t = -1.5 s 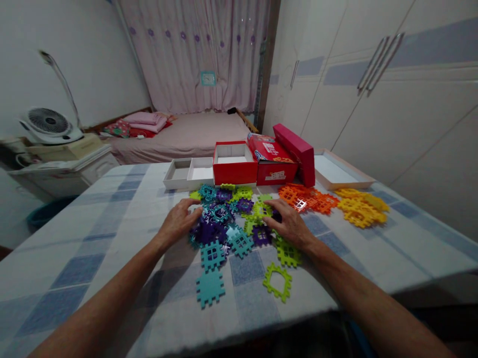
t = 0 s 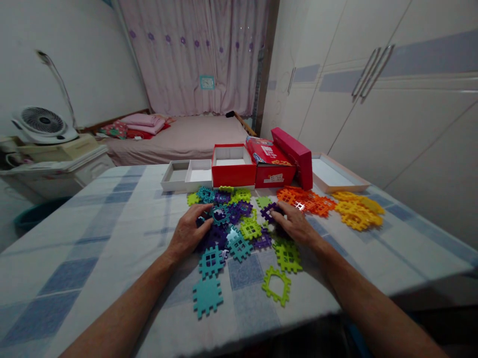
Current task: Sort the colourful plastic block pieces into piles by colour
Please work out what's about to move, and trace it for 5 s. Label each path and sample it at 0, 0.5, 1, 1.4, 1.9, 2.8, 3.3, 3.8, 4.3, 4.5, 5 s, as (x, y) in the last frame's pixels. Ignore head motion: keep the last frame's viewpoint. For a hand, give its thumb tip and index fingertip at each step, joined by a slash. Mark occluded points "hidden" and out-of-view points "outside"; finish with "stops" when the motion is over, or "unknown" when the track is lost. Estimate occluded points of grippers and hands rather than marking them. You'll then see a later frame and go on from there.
bunch of purple block pieces: (272, 213) (265, 235) (259, 233) (253, 226) (238, 210) (229, 205) (220, 212) (334, 234) (336, 237) stops
left hand: (212, 219)/(215, 207) (203, 210)/(203, 202) (205, 212)/(204, 203) (194, 212)/(197, 204) (200, 216)/(206, 210) (202, 212)/(205, 204) (184, 197)/(205, 195) (191, 202)/(202, 205) (195, 205)/(200, 207) (199, 209)/(203, 208) (210, 221)/(212, 216)
right hand: (271, 213)/(271, 217) (263, 238)/(262, 237) (259, 237)/(256, 236) (259, 230)/(254, 228) (243, 213)/(242, 213) (231, 206)/(230, 202) (222, 214)/(221, 200) (337, 229)/(332, 222) (303, 213)/(298, 205) (251, 210)/(245, 199) (228, 200)/(226, 196)

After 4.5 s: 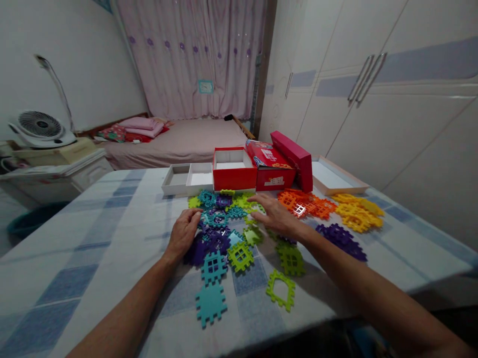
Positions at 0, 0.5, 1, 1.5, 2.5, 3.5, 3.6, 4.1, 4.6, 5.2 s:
bunch of purple block pieces: hidden hidden (217, 217) (220, 215) (218, 228) (217, 239) (215, 240) (214, 237) (234, 221) (229, 226)
left hand: (201, 212)/(204, 211) (212, 225)/(213, 219) (202, 220)/(207, 214) (206, 221)/(202, 214) (200, 217)/(201, 212) (201, 218)/(202, 212) (201, 218)/(203, 212) (196, 214)/(202, 211) (194, 207)/(201, 209) (217, 222)/(224, 213)
right hand: (253, 213)/(246, 202) (230, 204)/(227, 199) (216, 211)/(218, 212) (223, 214)/(224, 209) (221, 220)/(215, 214) (216, 237)/(219, 233) (212, 241)/(217, 237) (212, 237)/(206, 219) (235, 219)/(231, 207) (233, 223)/(229, 206)

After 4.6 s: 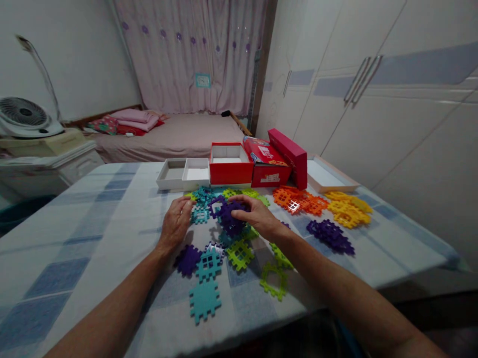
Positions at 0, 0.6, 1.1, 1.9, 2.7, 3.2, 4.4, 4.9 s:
bunch of purple block pieces: (231, 216) (226, 220) (230, 226) (357, 229) (358, 243) (358, 243) hidden hidden
solid purple square piece: (282, 228) (282, 228) (282, 228) (282, 228) (282, 228) (282, 228) (280, 228) (212, 242)
left hand: (191, 201)/(198, 204) (214, 216)/(220, 208) (217, 224)/(221, 214) (213, 217)/(215, 211) (213, 217)/(215, 212) (213, 217)/(215, 212) (202, 209)/(205, 207) (192, 203)/(195, 203)
right hand: (232, 214)/(228, 202) (230, 217)/(226, 201) (236, 223)/(231, 207) (366, 236)/(359, 222) (352, 217)/(352, 206) unknown

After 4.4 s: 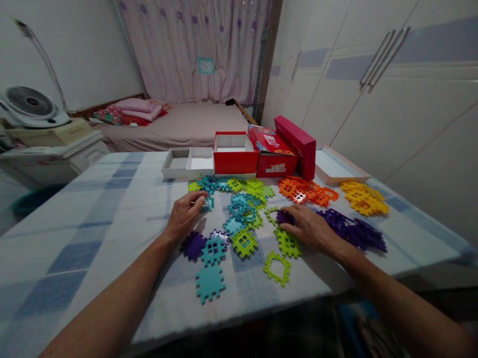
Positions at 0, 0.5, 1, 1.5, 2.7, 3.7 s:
solid purple square piece: (285, 218) (215, 230) (203, 223) (234, 203) (243, 198) (237, 206)
solid purple square piece: (193, 245) (193, 245) (189, 228) (225, 201) (236, 195) (230, 201)
purple lattice piece: (220, 238) (220, 238) (220, 238) (220, 238) (220, 236) (219, 207)
left hand: (205, 197)/(209, 196) (196, 192)/(199, 192) (194, 192)/(199, 192) (214, 202)/(220, 204) (224, 228)/(221, 222) (214, 203)/(211, 204)
right hand: (283, 223)/(280, 212) (213, 238)/(212, 222) (201, 229)/(197, 225) (241, 197)/(236, 202) (245, 196)/(244, 197) (239, 199)/(240, 206)

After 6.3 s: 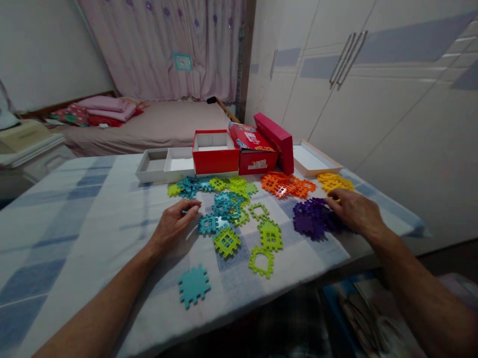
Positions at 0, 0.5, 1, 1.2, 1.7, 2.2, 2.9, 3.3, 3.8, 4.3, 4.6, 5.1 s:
purple arch frame piece: hidden hidden hidden hidden hidden hidden (181, 186) (182, 187) (180, 190) (212, 204) (255, 230) (289, 223)
green window piece: (227, 242) (227, 242) (237, 222) (273, 209) (268, 230) stops
solid teal square piece: (193, 285) (193, 285) (193, 285) (193, 285) (198, 275) (200, 229) stops
solid green square piece: (175, 190) (175, 190) (175, 190) (175, 190) (175, 190) (174, 188) (182, 203) (182, 210) stops
left hand: (200, 210)/(203, 207) (200, 210)/(204, 208) (198, 204)/(202, 204) (203, 226)/(207, 218) (187, 287)/(206, 268) (183, 201)/(184, 198) (183, 206)/(189, 199) (185, 194)/(189, 179) (182, 194)/(175, 177) (209, 214)/(208, 197) (249, 243)/(253, 220) (277, 247)/(280, 214)
right hand: (327, 198)/(330, 197) (241, 260)/(235, 234) (233, 233)/(229, 210) (273, 214)/(271, 195) (276, 241)/(273, 219) (266, 237)/(266, 219) (267, 237)/(266, 220) (267, 238)/(265, 220) (267, 237)/(265, 220) (264, 238)/(262, 222) (268, 232)/(267, 209) (300, 225)/(294, 208)

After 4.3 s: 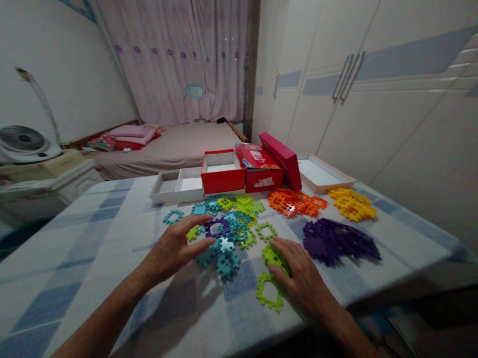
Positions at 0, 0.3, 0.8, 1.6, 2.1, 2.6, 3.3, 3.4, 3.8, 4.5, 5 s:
purple arch frame piece: (217, 228) (260, 256) (296, 248) (354, 235) hidden hidden hidden hidden hidden hidden hidden
green window piece: (273, 256) (273, 256) (273, 256) (273, 256) (273, 256) (266, 259) (269, 246) (269, 241) (250, 193) hidden hidden
solid green square piece: (192, 233) (192, 233) (192, 233) (187, 230) (186, 229) (233, 199) hidden hidden hidden hidden hidden
green arch frame piece: (270, 291) (270, 291) (270, 291) (270, 291) (267, 284) (263, 265) (268, 249) (268, 243) (251, 195) hidden hidden
left hand: (213, 238)/(213, 220) (254, 271)/(258, 244) (285, 276)/(286, 239) (190, 231)/(190, 223) (192, 236)/(190, 223) (238, 202)/(231, 185) (231, 239)/(231, 223) (226, 241)/(227, 223) (215, 251)/(214, 232) (230, 236)/(227, 222) (216, 242)/(223, 223)
right hand: (272, 263)/(269, 244) (275, 258)/(273, 231) (308, 251)/(302, 231) (348, 230)/(342, 220) (274, 300)/(260, 264) (277, 273)/(262, 264) (275, 253)/(268, 230) (273, 247)/(268, 225) (249, 196)/(255, 182) (267, 258)/(258, 225) (269, 246)/(258, 221)

